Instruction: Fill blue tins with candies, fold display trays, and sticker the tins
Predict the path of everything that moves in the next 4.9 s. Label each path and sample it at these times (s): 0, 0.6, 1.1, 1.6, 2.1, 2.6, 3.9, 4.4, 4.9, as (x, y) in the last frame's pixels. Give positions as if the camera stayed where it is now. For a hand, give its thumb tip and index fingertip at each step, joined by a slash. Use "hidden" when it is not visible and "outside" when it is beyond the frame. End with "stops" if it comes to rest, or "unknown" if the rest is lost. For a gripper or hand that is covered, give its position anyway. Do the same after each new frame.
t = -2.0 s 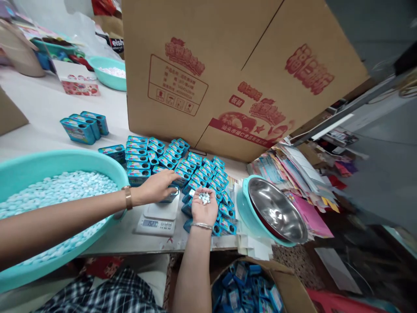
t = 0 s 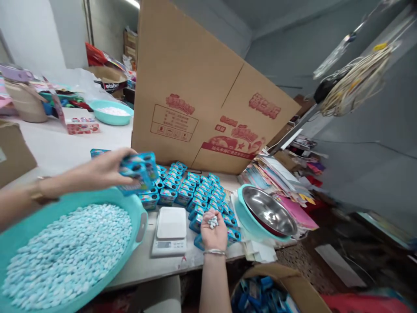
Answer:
blue candy tin: (143, 166) (183, 210) (180, 209) (181, 207) (189, 203) hidden (178, 210) (178, 210) (182, 208)
blue candy tin: (135, 177) (171, 223) (107, 222) (96, 224) stops
left hand: (140, 179)/(138, 160) (171, 224)/(178, 201) (112, 224)/(112, 207) (179, 213)/(182, 195) (182, 202)/(189, 202) (183, 202)/(186, 208) (175, 200)/(172, 178) (169, 207)/(170, 190) (184, 211)/(188, 201)
right hand: (214, 210)/(218, 213) (225, 217)/(227, 221) (211, 199)/(210, 203) (208, 190)/(205, 193) (202, 203)/(200, 202) (193, 204)/(191, 203) (218, 204)/(218, 206) (217, 202)/(217, 205) (208, 197)/(207, 199)

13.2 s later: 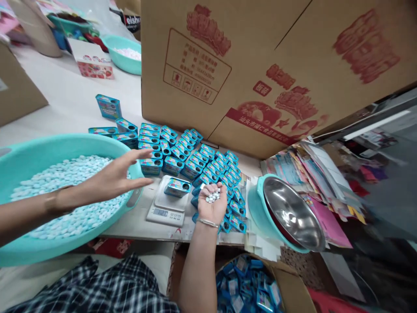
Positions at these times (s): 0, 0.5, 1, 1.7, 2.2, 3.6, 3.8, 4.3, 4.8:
blue candy tin: (177, 187) (176, 184) (177, 177) (103, 124) stops
blue candy tin: (109, 107) (109, 107) (109, 107) (102, 103) (102, 78) (177, 182) (178, 181) (182, 184) (130, 137)
left hand: (154, 178)/(155, 153) (167, 181)/(172, 165) (172, 177)/(178, 168) (103, 99)/(105, 99) (106, 74)/(101, 64) (157, 179)/(163, 164) (176, 189)/(185, 170) (181, 190)/(187, 179) (140, 145)/(139, 132)
right hand: (224, 183)/(221, 187) (219, 173)/(213, 177) (223, 177)/(220, 181) (227, 184)/(226, 188) (228, 191)/(227, 194) (218, 167)/(212, 170) (215, 164)/(209, 167) (211, 164)/(206, 166) (178, 162)/(170, 167)

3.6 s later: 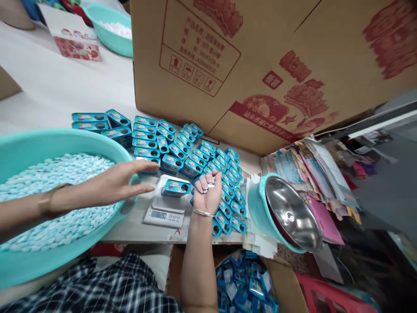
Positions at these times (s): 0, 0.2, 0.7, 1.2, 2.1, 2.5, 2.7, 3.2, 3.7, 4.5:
blue candy tin: (177, 188) (178, 187) (181, 187) (118, 140) (171, 176) (189, 188) (188, 182) (179, 190) (176, 189) (180, 187)
left hand: (154, 186)/(160, 167) (175, 195)/(185, 174) (181, 194)/(186, 182) (132, 150)/(131, 132) (174, 189)/(182, 193) (177, 182)/(191, 187) (183, 183)/(191, 176) (179, 198)/(183, 163) (142, 180)/(145, 153) (180, 196)/(187, 178)
right hand: (221, 170)/(214, 173) (219, 168)/(211, 171) (214, 167)/(208, 169) (178, 168)/(169, 173) (186, 174)/(185, 175) (191, 176)/(190, 177) (200, 181)/(199, 182) (233, 196)/(232, 199) (230, 189)/(227, 193) (218, 169)/(211, 171)

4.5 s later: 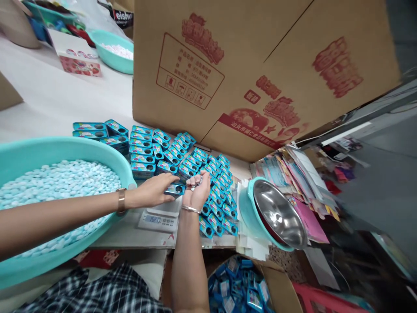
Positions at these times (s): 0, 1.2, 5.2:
blue candy tin: (174, 190) (170, 190) (175, 179)
right hand: (209, 171)/(202, 173) (218, 178)/(212, 183) (190, 187)/(191, 177)

